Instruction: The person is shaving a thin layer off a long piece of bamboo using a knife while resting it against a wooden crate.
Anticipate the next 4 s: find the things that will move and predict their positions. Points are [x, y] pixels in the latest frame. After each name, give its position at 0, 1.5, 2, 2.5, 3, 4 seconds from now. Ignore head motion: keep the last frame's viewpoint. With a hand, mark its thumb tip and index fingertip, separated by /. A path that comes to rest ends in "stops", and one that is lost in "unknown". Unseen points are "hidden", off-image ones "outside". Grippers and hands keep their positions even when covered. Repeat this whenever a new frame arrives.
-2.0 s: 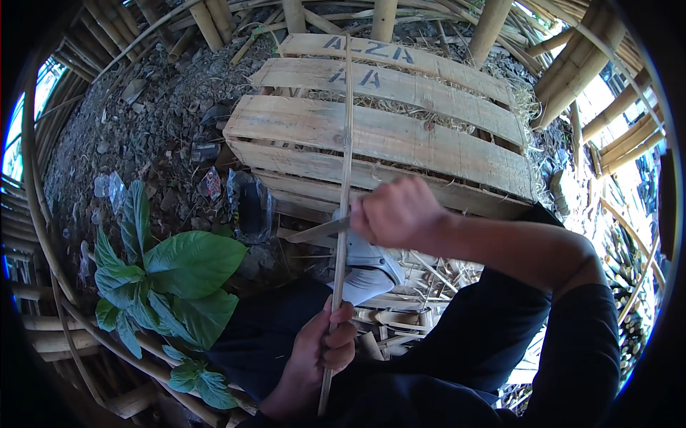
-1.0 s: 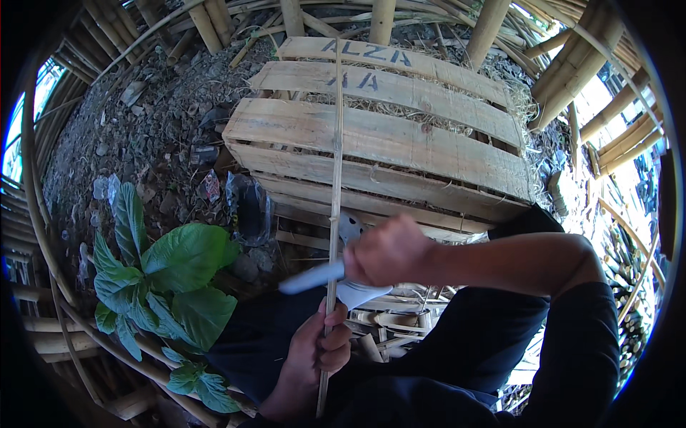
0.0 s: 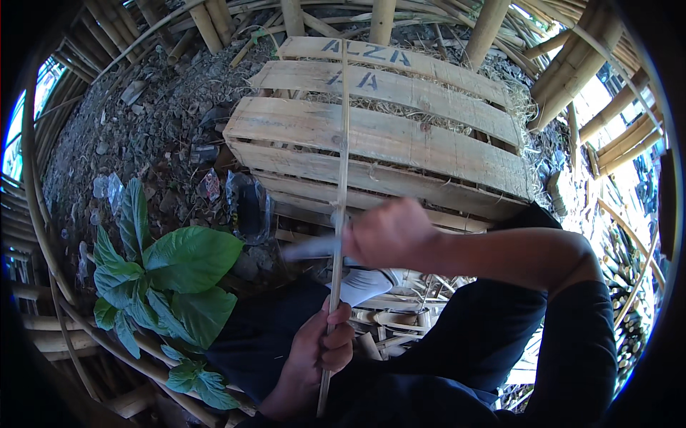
metal-bladed knife: [327, 247] [341, 200] [357, 168] [341, 236] [336, 258] [331, 261]
right hand: [347, 239]/[376, 246] [354, 217]/[384, 226] [369, 173]/[395, 189] [362, 209]/[393, 220] [357, 226]/[389, 232] [351, 229]/[382, 237]

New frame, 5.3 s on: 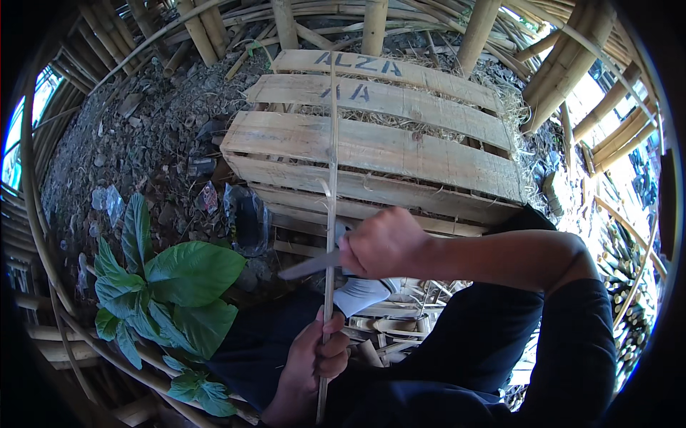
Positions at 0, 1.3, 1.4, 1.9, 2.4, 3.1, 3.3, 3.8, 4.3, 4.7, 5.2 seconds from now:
metal-bladed knife: [326, 261] [333, 216] [322, 251] [324, 245] [324, 244] [328, 221] [339, 206] [330, 213] [332, 238] [332, 215] [326, 224]
right hand: [344, 243]/[373, 251] [347, 226]/[373, 238] [347, 226]/[375, 239] [343, 231]/[371, 238] [347, 227]/[374, 235] [346, 221]/[377, 228] [352, 204]/[381, 216] [349, 216]/[378, 218] [350, 223]/[377, 227] [351, 219]/[379, 230] [344, 224]/[371, 230]

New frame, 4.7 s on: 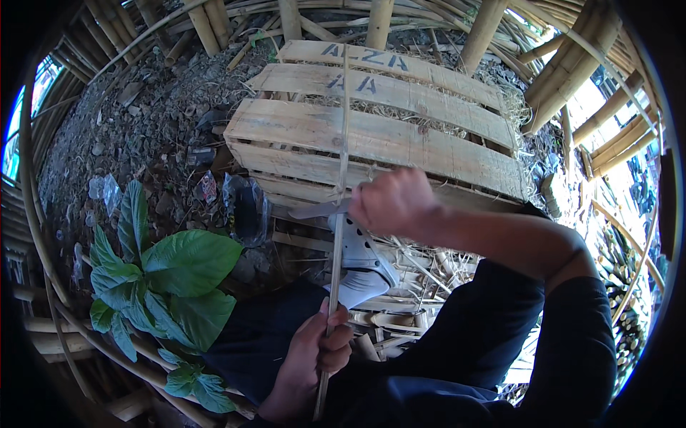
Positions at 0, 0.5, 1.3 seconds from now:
metal-bladed knife: [337, 208] [331, 216] [341, 227]
right hand: [356, 212]/[383, 224] [350, 216]/[375, 223] [359, 193]/[389, 200]

